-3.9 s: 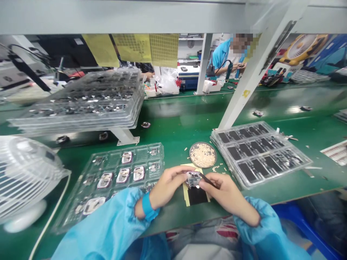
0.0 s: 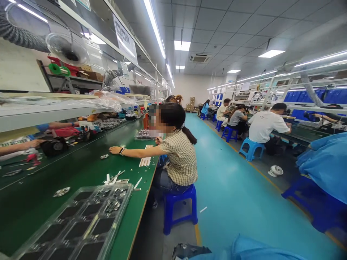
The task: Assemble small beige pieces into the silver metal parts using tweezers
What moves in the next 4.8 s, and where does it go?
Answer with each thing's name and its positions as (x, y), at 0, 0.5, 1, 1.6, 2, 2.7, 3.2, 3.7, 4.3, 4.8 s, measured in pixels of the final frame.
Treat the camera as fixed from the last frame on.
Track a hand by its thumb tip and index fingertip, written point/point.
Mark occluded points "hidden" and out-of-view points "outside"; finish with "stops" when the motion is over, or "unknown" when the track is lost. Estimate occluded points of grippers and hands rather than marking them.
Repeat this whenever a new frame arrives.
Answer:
black tweezers: hidden hidden (128, 253) (133, 253) outside outside outside outside outside outside

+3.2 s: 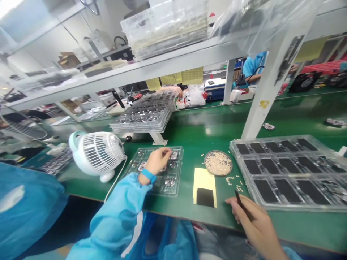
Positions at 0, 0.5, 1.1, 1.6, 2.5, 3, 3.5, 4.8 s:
black tweezers: (241, 204) (237, 201) (242, 201) (241, 198) (229, 189) (209, 178) (212, 179) (214, 179)
silver metal housing: (173, 155) (167, 148) (167, 133) stops
silver metal housing: (158, 153) (158, 153) (158, 153) (157, 153) (186, 163) (192, 177) stops
left hand: (171, 152)/(172, 152) (167, 145)/(167, 144) (153, 152)/(154, 153) (155, 154)/(157, 151) (188, 160)/(191, 158) (193, 176)/(197, 175) (194, 174)/(198, 173) (195, 170)/(200, 170)
right hand: (233, 204)/(228, 205) (229, 204)/(226, 208) (231, 204)/(231, 212) (227, 200)/(227, 201) (217, 190)/(220, 190) (200, 180)/(202, 180) (204, 179)/(202, 176) (204, 178)/(204, 177)

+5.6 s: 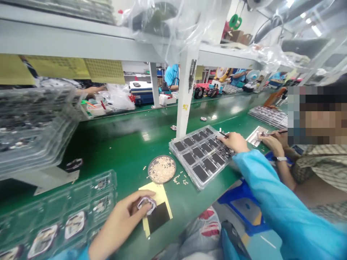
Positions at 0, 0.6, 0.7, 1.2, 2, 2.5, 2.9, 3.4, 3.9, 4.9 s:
black tweezers: (223, 134) (225, 134) (226, 134) (179, 186) (173, 182) (169, 185) (170, 184) (174, 178) (167, 191) (178, 176)
silver metal housing: (146, 205) (156, 204) (159, 205) (139, 196) (143, 193) (145, 196) (143, 197) (137, 201) (130, 204) (106, 154)
silver metal housing: (173, 128) (173, 128) (173, 128) (173, 128) (173, 128) (173, 128) (173, 128) (173, 128) (173, 128) (154, 135)
small circuit board: (220, 139) (219, 136) (216, 139) (163, 197) (159, 191) hidden hidden hidden hidden hidden
left hand: (153, 201)/(153, 195) (162, 193)/(162, 195) (166, 192)/(166, 197) (151, 196)/(156, 183) (156, 197)/(159, 181) (160, 197)/(163, 187) (159, 196)/(164, 190) (154, 199)/(161, 189) (153, 198)/(160, 189) (162, 136)/(158, 134)
right hand: (219, 137)/(225, 140) (220, 136)/(222, 137) (218, 138)/(218, 134) (165, 194)/(169, 198) (160, 190)/(166, 194) (158, 195)/(160, 191) (156, 197)/(165, 196) (165, 182)/(164, 183) (160, 195)/(156, 193) (172, 179)/(174, 188)

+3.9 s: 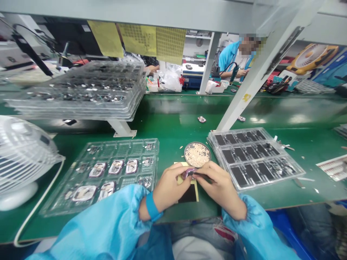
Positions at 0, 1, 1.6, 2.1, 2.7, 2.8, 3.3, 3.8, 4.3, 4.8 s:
black tweezers: (205, 176) (217, 168) (214, 172) (216, 177) (215, 178) (214, 178) (218, 181) (210, 175) (212, 168) (217, 183)
silver metal housing: (189, 173) (168, 121) stops
silver metal housing: (202, 120) (200, 120) (190, 177) (189, 175) (189, 175) (189, 175) (190, 176) (191, 175) (193, 177) (201, 180)
left hand: (189, 175)/(197, 171) (204, 122)/(200, 120) (193, 176)/(194, 174) (191, 175)/(193, 172) (186, 180)/(193, 172) (185, 181)/(193, 172) (188, 180)/(194, 173) (193, 179)/(195, 171) (195, 178)/(196, 172) (201, 182)/(199, 172)
right hand: (197, 176)/(194, 173) (211, 167)/(209, 176) (202, 177)/(202, 176) (203, 178)/(204, 175) (203, 179)/(203, 176) (202, 180)/(203, 177) (205, 185)/(207, 185) (195, 176)/(195, 171) (199, 167)/(199, 168) (201, 180)/(202, 178)

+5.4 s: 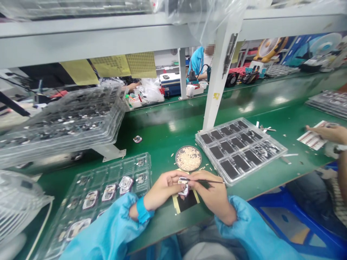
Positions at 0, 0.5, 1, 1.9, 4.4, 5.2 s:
black tweezers: (205, 181) (269, 124) (237, 146) (198, 170) (198, 179) (192, 179)
silver metal housing: (183, 186) (185, 182) (184, 187) (177, 177) (192, 180) (187, 180)
small circuit board: hidden (257, 128) (225, 150) (185, 175) hidden hidden
left hand: (189, 187)/(190, 177) (190, 181)/(186, 175) (190, 182)/(188, 180) (186, 185)/(185, 169) (187, 184)/(186, 177) (185, 181)/(186, 176)
right hand: (190, 182)/(189, 181) (258, 128)/(262, 131) (227, 148)/(234, 153) (187, 175)/(191, 182) (188, 189)/(188, 177) (191, 181)/(186, 179)

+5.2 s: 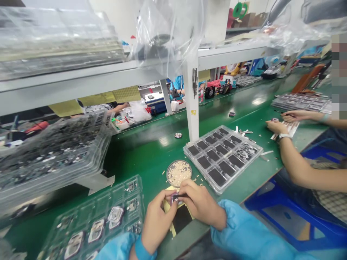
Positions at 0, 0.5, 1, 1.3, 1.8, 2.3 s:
black tweezers: (183, 196) (182, 172) (187, 191) (186, 191) (185, 191) (183, 187)
silver metal housing: (173, 199) (169, 195) (153, 158) (149, 146) stops
left hand: (176, 199)/(177, 194) (170, 194)/(170, 187) (153, 157)/(152, 154) (157, 158)/(156, 155) (165, 168)/(166, 166) (165, 168)/(166, 165)
right hand: (182, 198)/(177, 197) (188, 173)/(181, 173) (183, 195)/(187, 198) (184, 195)/(190, 197) (184, 197)/(183, 189) (187, 193)/(184, 188)

